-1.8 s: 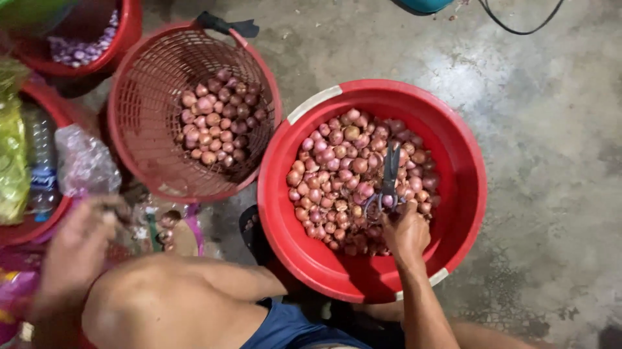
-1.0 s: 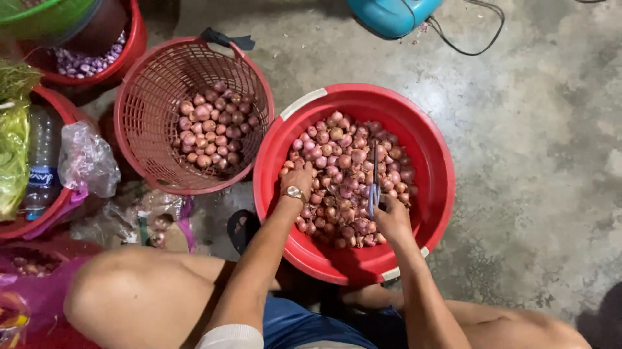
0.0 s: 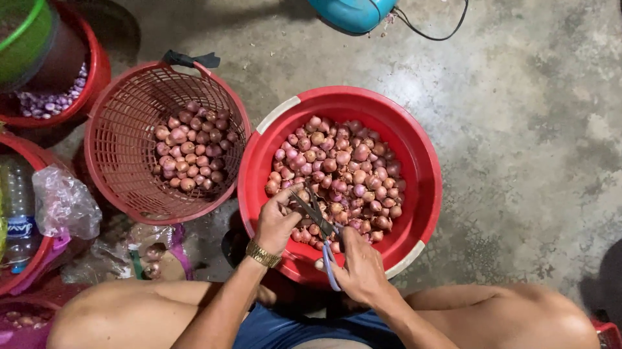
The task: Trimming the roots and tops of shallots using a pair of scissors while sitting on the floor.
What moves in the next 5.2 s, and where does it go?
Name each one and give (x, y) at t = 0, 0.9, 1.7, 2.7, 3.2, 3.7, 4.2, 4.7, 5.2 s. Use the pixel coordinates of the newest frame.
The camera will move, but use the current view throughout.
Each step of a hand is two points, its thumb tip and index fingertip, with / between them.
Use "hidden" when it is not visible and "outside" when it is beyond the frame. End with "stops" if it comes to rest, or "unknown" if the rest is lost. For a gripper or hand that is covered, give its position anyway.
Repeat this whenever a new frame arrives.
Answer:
scissors with blue-grey handles: (326, 231) (328, 219) (336, 218) (339, 216) (346, 206) (370, 199) (372, 198) stops
brownish shallot: (299, 197) (297, 192) (301, 185) (314, 192) (318, 201) (335, 214) (338, 218) (338, 216) (342, 221)
left hand: (300, 216)/(301, 185) (307, 203)/(310, 192) (297, 190)/(298, 176) (312, 203)/(315, 181) (315, 202)/(322, 195) (331, 208)/(336, 201) (337, 211)/(342, 208) (341, 214)/(343, 210) (328, 206)/(325, 203)
right hand: (319, 259)/(341, 239) (324, 242)/(344, 230) (331, 242)/(345, 238) (337, 236)/(341, 238) (336, 231)/(335, 227) (342, 218)/(350, 212) (342, 218)/(349, 209) (336, 225)/(352, 210) (338, 221)/(355, 209)

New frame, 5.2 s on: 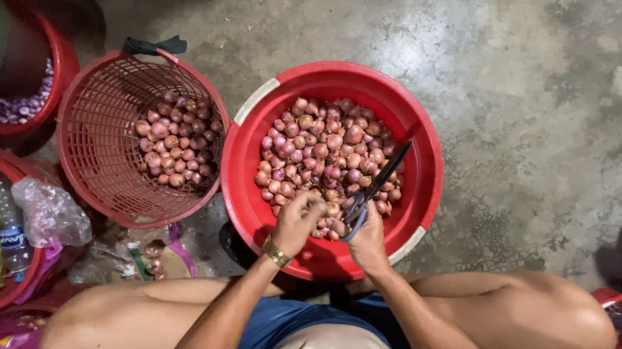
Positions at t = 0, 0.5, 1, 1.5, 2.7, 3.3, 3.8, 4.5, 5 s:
scissors with blue-grey handles: (370, 192) (361, 207) (375, 203) (375, 197) (376, 200) (366, 202) (370, 199) (374, 195) (414, 243)
brownish shallot: (333, 221) (329, 215) (332, 212) (316, 198) (311, 221) hidden hidden hidden hidden
left hand: (319, 204)/(317, 199) (326, 210)/(327, 215) (330, 213)/(332, 209) (308, 196)/(315, 193) (307, 229)/(316, 208) (78, 286)/(69, 282) (174, 271)/(162, 276) (177, 229)/(143, 243) (196, 216)/(176, 212)
right hand: (329, 222)/(348, 207) (328, 229)/(345, 220) (329, 224)/(344, 214) (332, 224)/(335, 204) (332, 223)/(346, 217) (344, 222)/(353, 222) unknown

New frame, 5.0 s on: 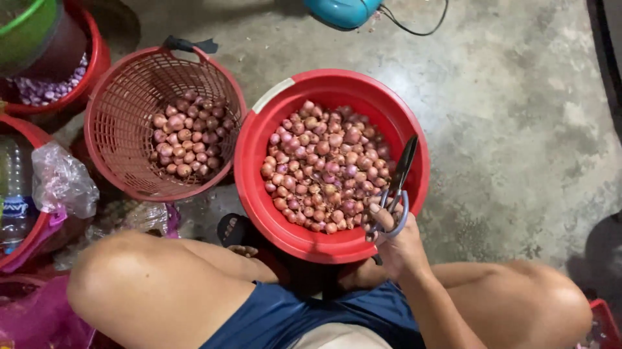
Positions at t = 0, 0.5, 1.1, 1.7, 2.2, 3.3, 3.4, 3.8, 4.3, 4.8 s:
scissors with blue-grey handles: (397, 188) (433, 230) (437, 228) (362, 191) (340, 202) (336, 202) (337, 195) stops
pink shallot: hidden hidden hidden hidden (301, 173) (311, 181) (308, 180) (307, 170) (306, 175) (305, 175)
left hand: (195, 192)/(174, 190) (155, 215)/(160, 208) (196, 184)/(211, 163) (296, 188)/(291, 178) (309, 178)/(306, 158) (315, 185)/(316, 177) (309, 180)/(315, 177) (310, 177)/(311, 152) (313, 179)/(313, 169) (314, 184)/(305, 166)
right hand: (374, 209)/(373, 200) (409, 254)/(400, 243) (407, 261)/(403, 245) (348, 209)/(355, 210) (337, 220)/(345, 220) (332, 212)/(344, 220) (335, 209)/(344, 215) (332, 216)/(347, 204) (333, 211)/(353, 203) (333, 211)/(353, 206)

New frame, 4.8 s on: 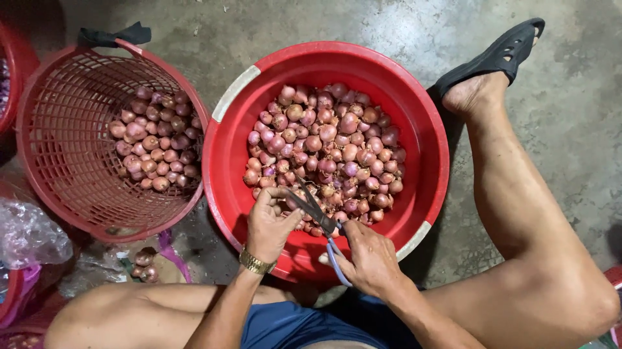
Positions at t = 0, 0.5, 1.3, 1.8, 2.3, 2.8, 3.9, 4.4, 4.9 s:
scissors with blue-grey handles: (327, 226) (328, 228) (328, 225) (325, 229) (327, 231) (322, 232) (333, 225) (324, 227) (367, 198)
pink shallot: (289, 206) (290, 203) (293, 203) (293, 207) (276, 210) (287, 214) (284, 198) (276, 203) hidden
left hand: (300, 214)/(287, 194) (295, 209)/(285, 195) (287, 204)/(294, 190) (282, 198)/(289, 203) (273, 196)/(298, 175) (272, 197)/(289, 215) (274, 193)/(285, 187) (264, 190)/(274, 204) (203, 163)/(214, 157)
right hand: (325, 252)/(349, 238) (326, 255)/(346, 240) (324, 258)/(348, 234) (326, 255)/(348, 250) (324, 267)/(349, 248) (322, 263)/(346, 242) (332, 249)/(341, 245) (327, 256)/(343, 245) (360, 222)/(353, 227)

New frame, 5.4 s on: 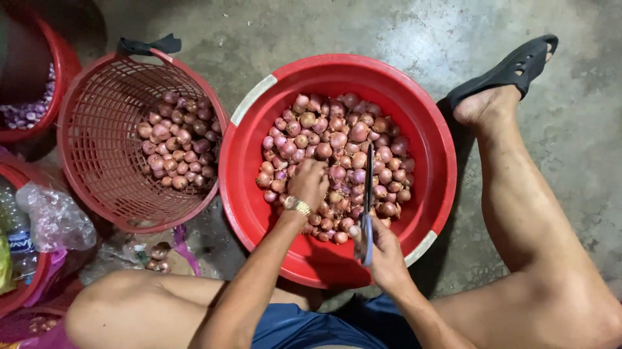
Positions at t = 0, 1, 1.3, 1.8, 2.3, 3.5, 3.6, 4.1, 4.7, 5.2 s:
scissors with blue-grey handles: (367, 206) (323, 230) (326, 226) (325, 223) (324, 227) (327, 226) (326, 226) (326, 227) (351, 207) (345, 216)
orange-brown shallot: hidden (303, 207) (295, 198) (295, 205) (299, 203) (294, 197) (290, 198) (297, 207) hidden hidden
left hand: (322, 176)/(323, 164) (300, 213)/(301, 198) (290, 202)/(293, 186) (294, 205)/(298, 192) (295, 204)/(300, 196) (293, 203)/(292, 186) (284, 200)/(292, 181) (286, 194)/(296, 204) (305, 174)/(305, 164) (315, 178)/(316, 158)
right hand: (352, 231)/(354, 233) (320, 254)/(324, 249) (321, 251)/(333, 252) (316, 254)/(339, 233) (317, 254)/(337, 249) (320, 248)/(339, 252) (318, 253)/(340, 243) (321, 249)/(340, 248) (341, 227)/(344, 236) (338, 239)/(343, 240)

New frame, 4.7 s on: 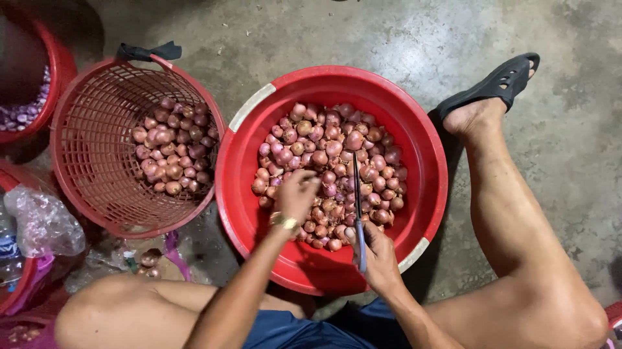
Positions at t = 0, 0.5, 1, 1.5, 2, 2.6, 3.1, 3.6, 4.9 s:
scissors with blue-grey handles: (358, 213) (351, 222) (332, 235) (336, 235) (328, 231) (332, 235) (342, 223) (368, 210) (322, 240)
purple shallot: hidden (319, 179) (303, 212) (293, 200) (295, 209) (301, 201) (300, 205) hidden hidden
left hand: (310, 180)/(310, 171) (321, 185)/(321, 165) (303, 222)/(307, 202) (285, 205)/(291, 191) (296, 210)/(297, 200) (295, 207)/(295, 192) (302, 214)/(306, 185) (287, 192)/(290, 183) (294, 223)/(297, 206)
right hand: (348, 233)/(351, 242) (345, 244)/(349, 246) (327, 261)/(343, 251) (327, 265)/(344, 254) (320, 263)/(348, 230) (327, 254)/(335, 256) (335, 246)/(339, 250) (356, 226)/(352, 239) (317, 266)/(332, 252)

